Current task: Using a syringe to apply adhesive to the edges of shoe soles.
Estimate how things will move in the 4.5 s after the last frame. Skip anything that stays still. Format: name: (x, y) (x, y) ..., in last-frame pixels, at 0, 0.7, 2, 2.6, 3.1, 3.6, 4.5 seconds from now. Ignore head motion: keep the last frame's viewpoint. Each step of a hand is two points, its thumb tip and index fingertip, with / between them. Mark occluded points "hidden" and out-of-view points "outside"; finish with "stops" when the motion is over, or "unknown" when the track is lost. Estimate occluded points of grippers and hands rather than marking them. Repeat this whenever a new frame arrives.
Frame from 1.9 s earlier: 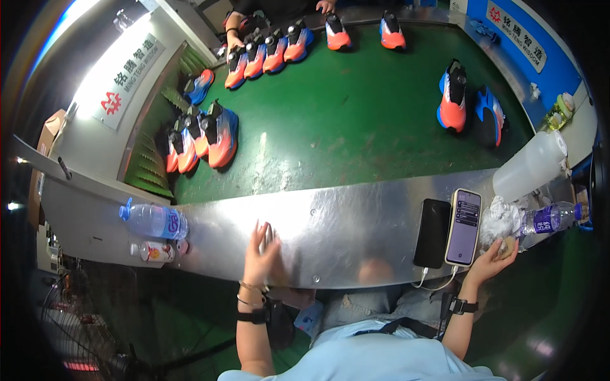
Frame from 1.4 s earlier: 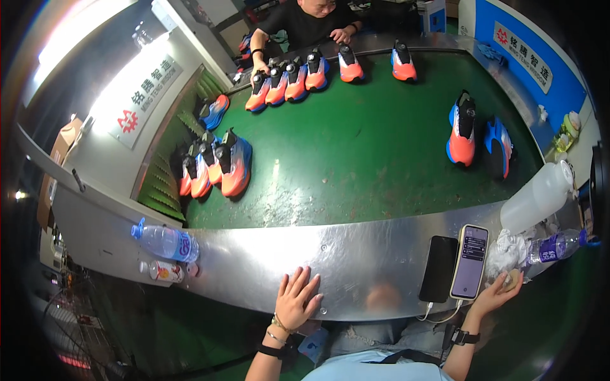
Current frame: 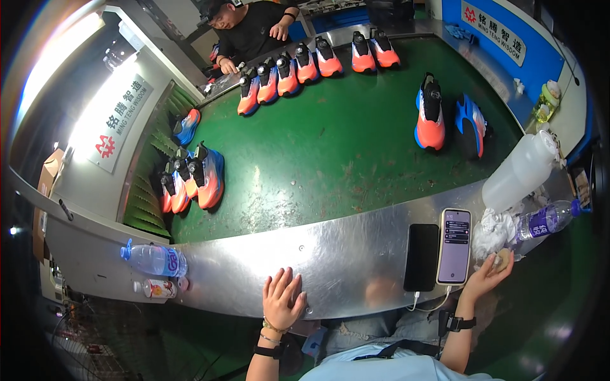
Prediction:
syringe with padded grip: hidden (501, 259) (499, 277) (483, 300) (461, 309) (449, 297) (426, 307)
orange and blue sneaker: (430, 112) (430, 112) (332, 284) (419, 318) (424, 305) (415, 283) (367, 274)

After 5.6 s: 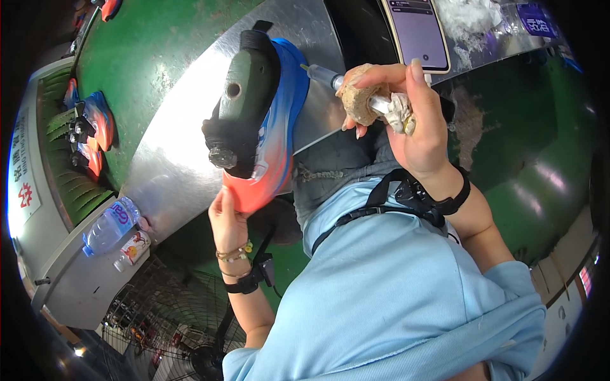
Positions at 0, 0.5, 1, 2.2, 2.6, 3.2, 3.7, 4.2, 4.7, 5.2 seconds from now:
syringe with padded grip: (355, 92) (371, 116) (423, 142) (485, 128) (473, 109) (450, 117) (525, 78) (503, 70) (511, 79) (526, 93)
orange and blue sneaker: (259, 124) (281, 127) (290, 122) (313, 79) (307, 48) (285, 33) (112, 95) (107, 112) stops
left hand: (223, 189)/(238, 182) (297, 202)/(302, 174) (337, 191)/(348, 145) (392, 89)/(393, 48) (368, 34)/(381, 21) (352, 15)/(371, 17) (200, 21)/(181, 5) (155, 7)/(143, 4) outside outside
right hand: (424, 66)/(356, 84) (446, 74)/(366, 117) (520, 111)/(440, 167) (583, 205)/(499, 216) (574, 218)/(481, 198) (508, 233)/(445, 187) (522, 111)/(504, 89) (506, 82)/(485, 73) (527, 103)/(497, 91) (539, 121)/(512, 105)

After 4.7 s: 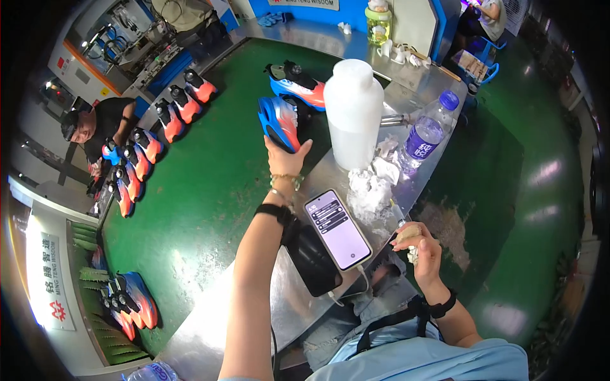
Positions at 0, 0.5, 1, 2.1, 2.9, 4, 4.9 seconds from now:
syringe with padded grip: (406, 231) (419, 234) (412, 229) (349, 323) (329, 304) (333, 309) (321, 314)
orange and blue sneaker: (280, 124) (241, 199) (262, 354) (265, 340) (255, 315) (257, 308) (285, 322)
left hand: (307, 144)/(263, 137) (219, 227)/(219, 229) (237, 377)/(237, 366) (276, 338)/(243, 299) (218, 316)/(203, 278) (186, 283)/(177, 282) (297, 364)/(299, 354)
right hand: (423, 241)/(400, 248) (439, 244)/(413, 251) (426, 224)/(404, 228) (425, 334)/(405, 368) (395, 278)/(359, 334) (357, 300)/(341, 322) (334, 300)/(313, 314)

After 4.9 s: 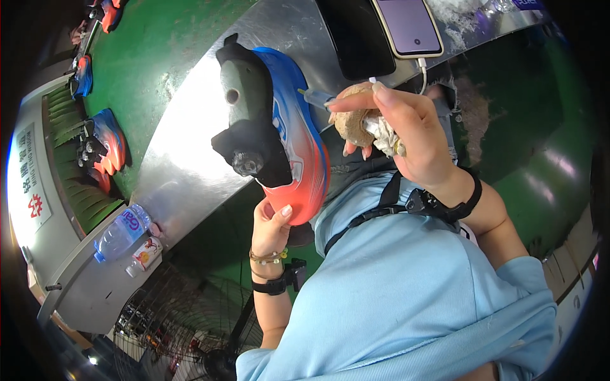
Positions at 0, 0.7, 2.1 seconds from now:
syringe with padded grip: (351, 114) (425, 153) (469, 95)
orange and blue sneaker: (276, 133) (287, 121) (293, 26)
left hand: (283, 205)/(288, 190) (336, 185)/(343, 139) (348, 11)/(367, 11)
right hand: (385, 89)/(334, 112) (511, 147)/(429, 176) (554, 227)/(477, 171)

